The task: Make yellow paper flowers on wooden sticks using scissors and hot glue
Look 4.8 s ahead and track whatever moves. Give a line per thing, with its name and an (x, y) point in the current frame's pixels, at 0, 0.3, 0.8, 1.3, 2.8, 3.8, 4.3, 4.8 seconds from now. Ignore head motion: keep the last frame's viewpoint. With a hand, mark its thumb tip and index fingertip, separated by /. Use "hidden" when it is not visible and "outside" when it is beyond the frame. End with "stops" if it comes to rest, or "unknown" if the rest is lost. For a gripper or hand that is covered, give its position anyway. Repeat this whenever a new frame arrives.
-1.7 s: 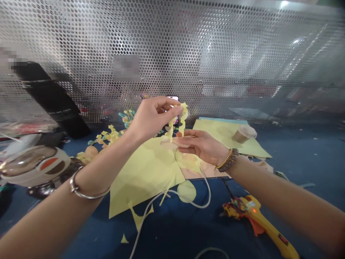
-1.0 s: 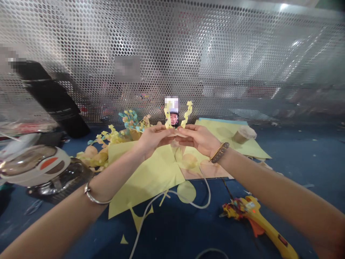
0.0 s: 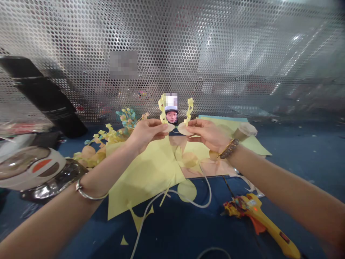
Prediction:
yellow spiral paper flower on a round base: (163, 113) (168, 114) (163, 116) (162, 117) (123, 144) (127, 163) (128, 165) (124, 162)
yellow spiral paper flower on a round base: (189, 114) (194, 114) (190, 115) (191, 115) (131, 140) (143, 162) (144, 164) (140, 163)
large yellow paper sheet: (145, 173) (145, 173) (145, 173) (145, 173) (146, 171) (127, 118) hidden hidden
left hand: (171, 124)/(167, 126) (171, 125)/(168, 127) (171, 127)/(168, 130) (167, 127)/(166, 132) (138, 145)/(134, 145) (145, 170)/(143, 165) (143, 172)/(142, 165) (142, 172)/(141, 165)
right hand: (186, 128)/(187, 126) (184, 129)/(187, 129) (184, 130)/(186, 129) (185, 130)/(184, 130) (168, 138)/(168, 136) (152, 116)/(152, 116) unknown

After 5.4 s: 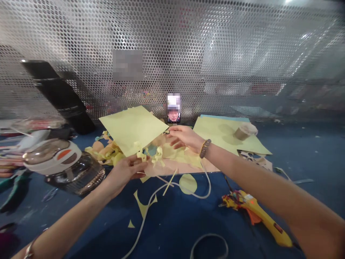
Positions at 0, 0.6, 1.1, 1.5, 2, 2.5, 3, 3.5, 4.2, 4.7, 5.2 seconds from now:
yellow spiral paper flower on a round base: (142, 155) (158, 152) (154, 161) stops
yellow spiral paper flower on a round base: (158, 156) (169, 159) (163, 156) stops
thin yellow stick: (170, 182) (170, 182) (170, 182) (170, 182) (170, 182) (170, 182) (170, 182) (167, 187) (181, 180) (182, 182) (177, 180)
left hand: (150, 163)/(151, 159) (161, 159)/(162, 152) (151, 163)/(152, 154) (151, 160)/(150, 156) (150, 162)/(148, 156) (167, 176)/(170, 178) (166, 184)/(167, 188) (168, 176)/(167, 186) (183, 180)/(183, 193) (186, 191)/(186, 195) (180, 182)/(182, 185)
right hand: (170, 133)/(168, 131) (211, 168)/(205, 166) (210, 181)/(205, 180) (209, 184)/(204, 183) (187, 178)/(181, 178) (179, 175)/(176, 176) (174, 177)/(173, 178) (176, 179)/(170, 176) (186, 191)/(189, 192) (183, 202)/(191, 201) (183, 204)/(186, 201)

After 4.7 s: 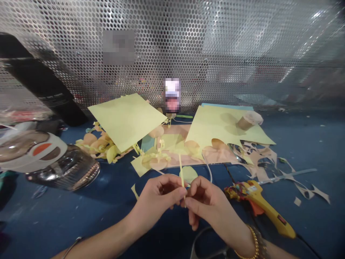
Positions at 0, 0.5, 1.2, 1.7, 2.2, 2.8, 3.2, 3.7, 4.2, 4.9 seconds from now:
thin yellow stick: (182, 178) (176, 176) (173, 171) (176, 177) (177, 178) (161, 165) (131, 162) (162, 204) (172, 193) (176, 198)
left hand: (186, 187)/(186, 191) (180, 177)/(182, 180) (179, 171)/(180, 176) (181, 178)/(182, 179) (181, 178)/(182, 179) (168, 170)/(170, 169) (135, 174)/(138, 168) (159, 208)/(165, 212) (167, 207)/(173, 210) (167, 211)/(174, 212)
right hand: (184, 198)/(192, 196) (183, 200)/(187, 197) (183, 191)/(184, 189) (186, 193)/(186, 193) (188, 193)/(187, 194) (206, 184)/(202, 184) (205, 173)/(200, 174) (169, 174)/(175, 176) (186, 154)/(188, 159) (205, 153)/(201, 150)

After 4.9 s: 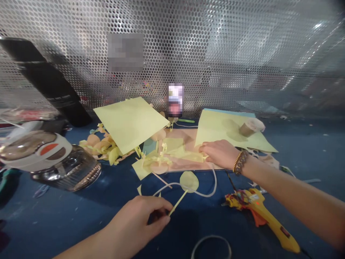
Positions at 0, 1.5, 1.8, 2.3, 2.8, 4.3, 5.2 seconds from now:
thin yellow stick: (177, 204) (175, 193) (180, 176) (181, 172) (182, 167) (117, 208) (156, 150)
pale pink paper strip: hidden hidden hidden (218, 154) (190, 151) (171, 174) (181, 156)
yellow hot glue gun: (260, 210) (260, 210) (260, 210) (260, 210) (260, 210) hidden (259, 202)
left hand: (167, 216)/(174, 218) (167, 205)/(173, 206) (174, 187)/(178, 186) (184, 168)/(190, 156) (187, 173)/(188, 177) (174, 181)/(177, 164) (180, 156)/(178, 163)
right hand: (207, 158)/(203, 155) (204, 147)/(203, 149) (218, 156)/(220, 158) (233, 155)/(235, 159) (214, 179)/(211, 174) (215, 189)/(209, 184) (267, 215)/(278, 223)

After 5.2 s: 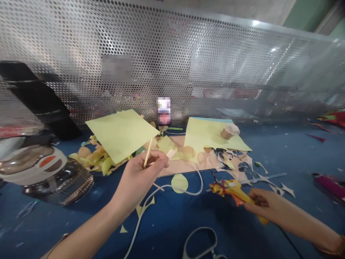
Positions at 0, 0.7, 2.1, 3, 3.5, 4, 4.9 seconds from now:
thin yellow stick: (148, 154) (145, 142) (151, 145) (151, 145) (149, 144) (154, 146) (159, 154)
pale pink paper strip: (168, 157) (163, 146) (163, 151) (163, 151) (164, 149) (160, 174) (174, 171)
yellow hot glue gun: (239, 194) (206, 152) (207, 161) (209, 160) (228, 156) (243, 205) (232, 194)
left hand: (167, 157)/(167, 164) (163, 147)/(163, 147) (165, 149)/(165, 153) (165, 150)/(165, 153) (165, 149)/(163, 151) (169, 152)/(167, 155) (160, 150)/(172, 153)
right hand: (243, 202)/(252, 208) (197, 167)/(192, 175) (195, 169)/(194, 175) (196, 169)/(196, 177) (217, 165)/(223, 192) (242, 198)/(254, 204) (176, 161)/(177, 164)

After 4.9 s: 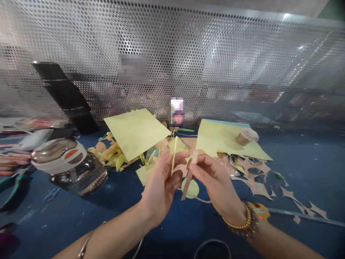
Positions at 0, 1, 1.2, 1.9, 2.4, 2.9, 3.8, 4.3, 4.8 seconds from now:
thin yellow stick: (174, 156) (186, 159) (188, 163) (195, 166) (193, 159) (193, 165) (183, 159) (190, 164) (191, 165)
pale pink paper strip: (189, 176) (208, 175) (211, 177) (209, 183) (212, 178) (206, 183) (215, 182) stops
left hand: (175, 152)/(187, 156) (190, 160)/(195, 156) (191, 163)/(193, 159) (196, 173)/(197, 171) (189, 165)/(188, 157) (197, 171)/(196, 170) (184, 160)/(190, 165) (192, 166)/(189, 158) (193, 168)/(191, 160)
right hand: (191, 165)/(192, 168) (206, 159)/(208, 165) (207, 158)/(208, 162) (206, 158)/(209, 164) (214, 150)/(216, 155) (206, 157)/(208, 162) (199, 160)/(201, 166) (200, 162)/(202, 169) (199, 163)/(201, 171)

